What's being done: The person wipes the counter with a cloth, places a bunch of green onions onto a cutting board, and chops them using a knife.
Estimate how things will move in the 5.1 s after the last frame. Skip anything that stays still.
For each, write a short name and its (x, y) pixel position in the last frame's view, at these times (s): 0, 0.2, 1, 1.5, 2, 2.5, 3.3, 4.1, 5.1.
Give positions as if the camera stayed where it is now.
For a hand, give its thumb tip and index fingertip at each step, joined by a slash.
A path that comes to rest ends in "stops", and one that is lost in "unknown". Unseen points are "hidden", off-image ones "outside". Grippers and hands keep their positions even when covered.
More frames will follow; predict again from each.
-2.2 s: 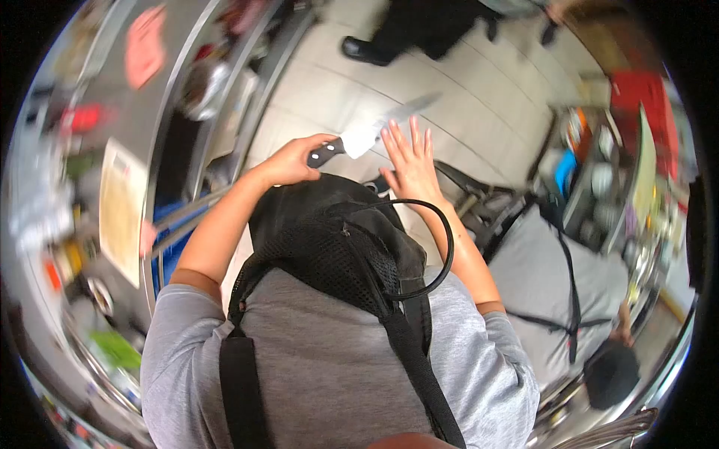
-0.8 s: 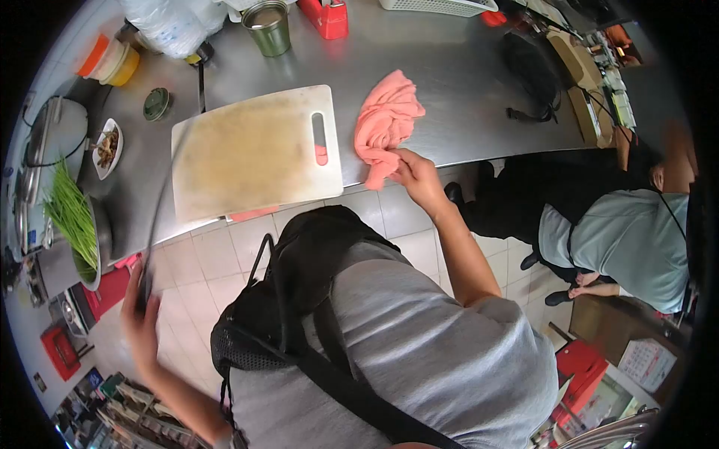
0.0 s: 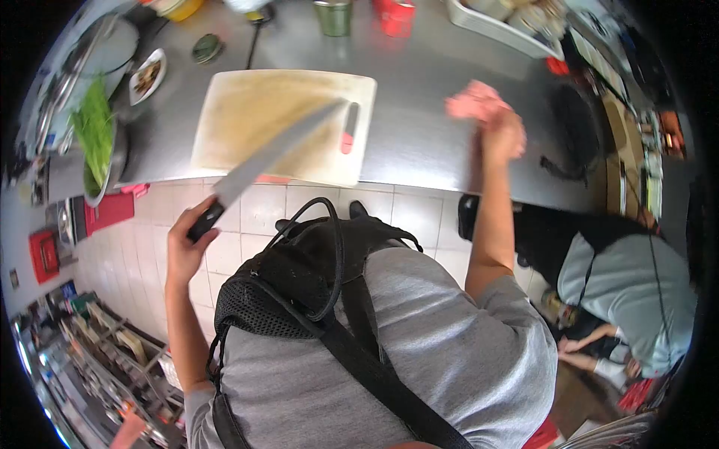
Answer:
long kitchen knife with black handle: (264, 159) (137, 200) (101, 251) (114, 262) (110, 258) (103, 242) (158, 138) (126, 146) (126, 146)
crumpled pink cloth: (483, 109) (511, 108) hidden hidden hidden hidden (498, 98) stops
bunch of green onions: hidden hidden hidden (92, 145) (90, 142) (63, 132) (273, 78) (262, 72) (257, 77)
left hand: (216, 232)/(211, 196) (175, 263)/(165, 250) (132, 260)/(133, 259) (141, 272)/(143, 271) (138, 267)/(139, 267) (132, 260)/(132, 259) (155, 187)/(150, 178) (242, 84)/(246, 89) (100, 48)/(101, 49)
right hand: (492, 115)/(496, 113) (469, 98)/(478, 78) (93, 157)/(88, 166) (103, 151)/(94, 160) (91, 141)/(86, 152) (64, 127)/(61, 128) (273, 95)/(277, 70) (242, 76)/(249, 67) (240, 96)/(242, 77)

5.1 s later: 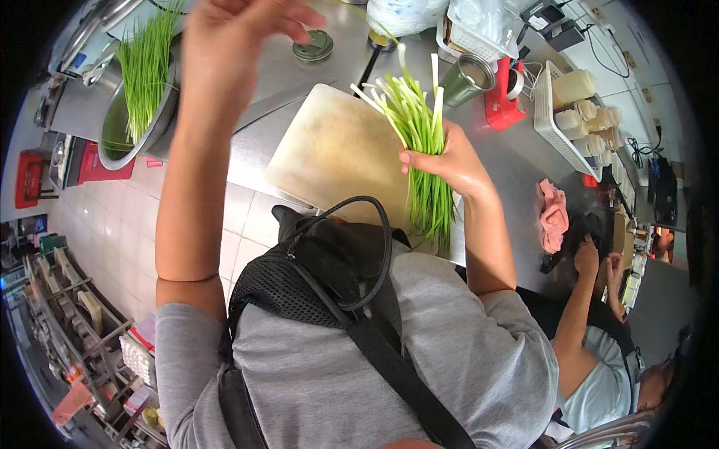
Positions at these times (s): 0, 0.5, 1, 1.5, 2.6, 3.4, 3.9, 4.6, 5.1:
long kitchen knife with black handle: (261, 109) (261, 109) (261, 109) (261, 109) (262, 135) (280, 106) stops
bunch of green onions: (425, 146) (410, 149) (439, 151) (417, 106) (388, 157) (381, 159) (386, 162) (383, 164) (380, 164)
left hand: outside (396, 64)/(398, 53) unknown
right hand: (400, 157)/(401, 131) (389, 156)/(390, 128) (420, 131)/(424, 118) (398, 77)/(377, 56) (367, 174)/(377, 119) (351, 169)/(354, 128) (350, 169)/(356, 126) (350, 176)/(357, 125) (389, 204)/(394, 146)

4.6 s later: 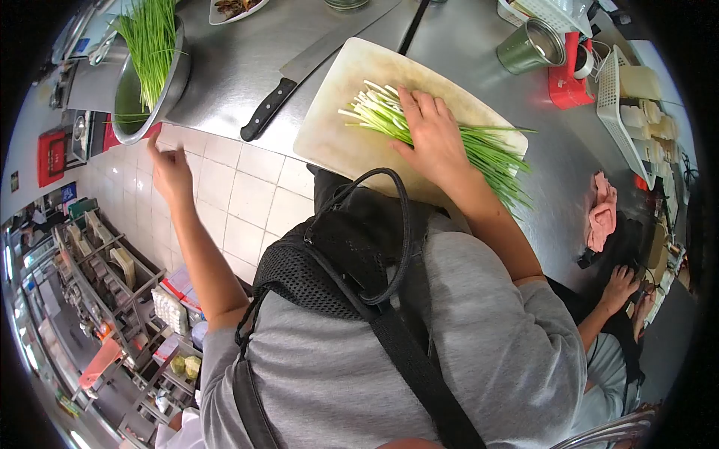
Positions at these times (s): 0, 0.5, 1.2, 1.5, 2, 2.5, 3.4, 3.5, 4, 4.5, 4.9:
long kitchen knife with black handle: (309, 62) (312, 64) (324, 117) (319, 129) (325, 142) (331, 137) (302, 112) (305, 102) (345, 118) (360, 169) (373, 171)
bunch of green onions: (433, 135) (428, 133) (427, 134) (422, 133) (420, 134) (414, 135) (411, 135) (412, 135) (443, 153) (456, 162) (455, 164)
left hand: (177, 145)/(176, 144) (287, 122)/(272, 93) (302, 190)/(295, 177) (301, 190)/(297, 178) (305, 205)/(300, 186) (310, 197)/(304, 180) (294, 162)/(283, 149) (296, 141)/(287, 132) (333, 169)/(323, 157) (348, 230)/(340, 215) (359, 238)/(355, 218)
right hand: (393, 144)/(403, 86) (436, 181)/(447, 114) (397, 142)/(397, 93) (394, 140)/(395, 93) (391, 141)/(389, 97) (370, 132)/(374, 107) (365, 127)/(364, 110) (367, 129)/(367, 111) (399, 150)/(397, 134) (400, 154)/(396, 135) (397, 158)/(400, 142)

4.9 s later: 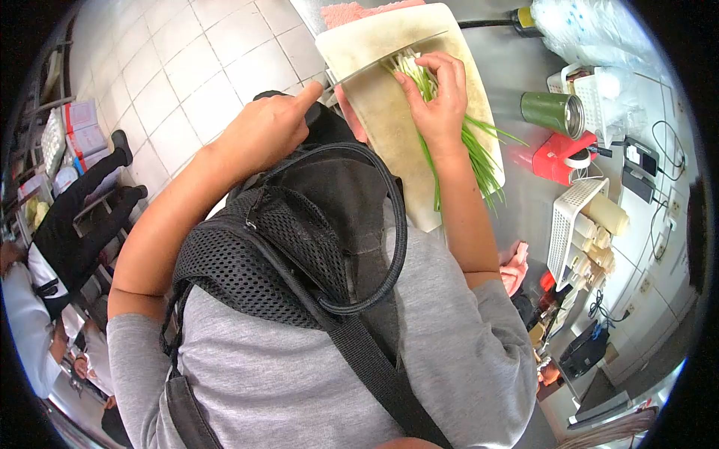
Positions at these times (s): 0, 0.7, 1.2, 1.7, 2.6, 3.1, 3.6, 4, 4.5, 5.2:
left hand: (298, 119)/(313, 95) (304, 119)/(346, 70) (273, 141)/(325, 95) (279, 136)/(330, 88) (282, 135)/(335, 80) (296, 126)/(349, 77) (283, 140)/(334, 92) (295, 125)/(349, 80) (285, 133)/(337, 86) (295, 129)/(347, 79)
right hand: (398, 76)/(418, 64) (396, 75)/(403, 67) (396, 71)/(402, 67) (395, 72)/(401, 67) (396, 71)/(401, 68) (395, 71)/(401, 68) (399, 73)/(409, 65) (395, 75)/(402, 70) stops

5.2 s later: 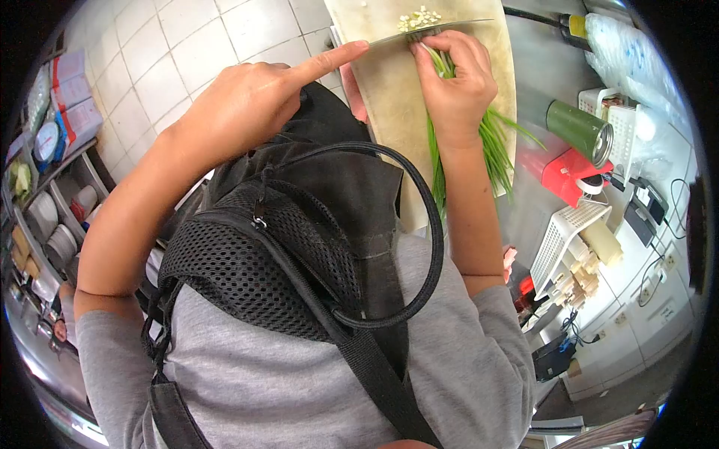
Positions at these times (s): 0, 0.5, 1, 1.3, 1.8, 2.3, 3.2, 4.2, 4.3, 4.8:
long kitchen knife with black handle: (404, 34) (399, 43) (417, 38) (416, 31) (418, 39) (404, 46) (409, 50) (409, 50) (420, 46) (410, 54)
left hand: (281, 97)/(358, 43) (256, 115)/(332, 64) (284, 95)/(360, 52) (279, 98)/(361, 41) (292, 95)/(368, 48) (270, 110)/(345, 61) (273, 115)/(349, 63) (273, 111)/(349, 64) (292, 100)/(369, 56) (277, 118)/(355, 64)

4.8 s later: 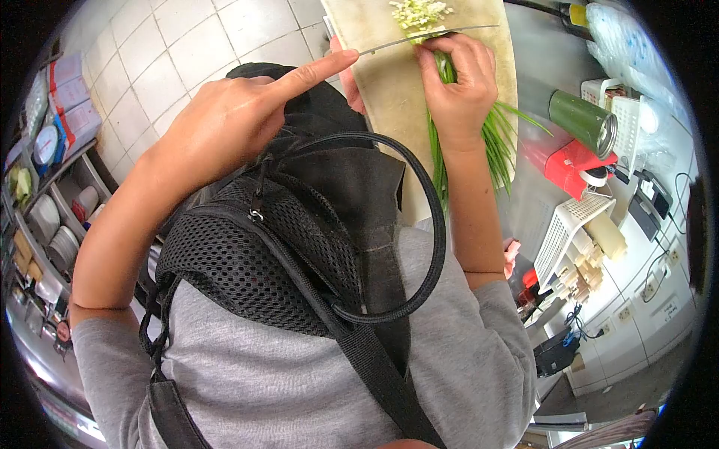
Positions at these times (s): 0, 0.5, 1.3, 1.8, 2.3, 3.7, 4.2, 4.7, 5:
long kitchen knife with black handle: (404, 40) (385, 48) (397, 46) (415, 41) (410, 45) (439, 32) (430, 46) (436, 43) (447, 41)
left hand: (269, 111)/(347, 52) (238, 125)/(317, 68) (259, 114)/(338, 62) (276, 107)/(360, 51) (273, 109)/(352, 57) (306, 85)/(388, 35) (293, 97)/(373, 52) (300, 97)/(392, 48) (303, 97)/(391, 46)
right hand: (421, 51)/(434, 46) (423, 56)/(434, 51) (423, 54)/(433, 51) (423, 54)/(434, 52) (421, 60)/(439, 54) (420, 56)/(437, 55) (425, 67)/(446, 62) stops

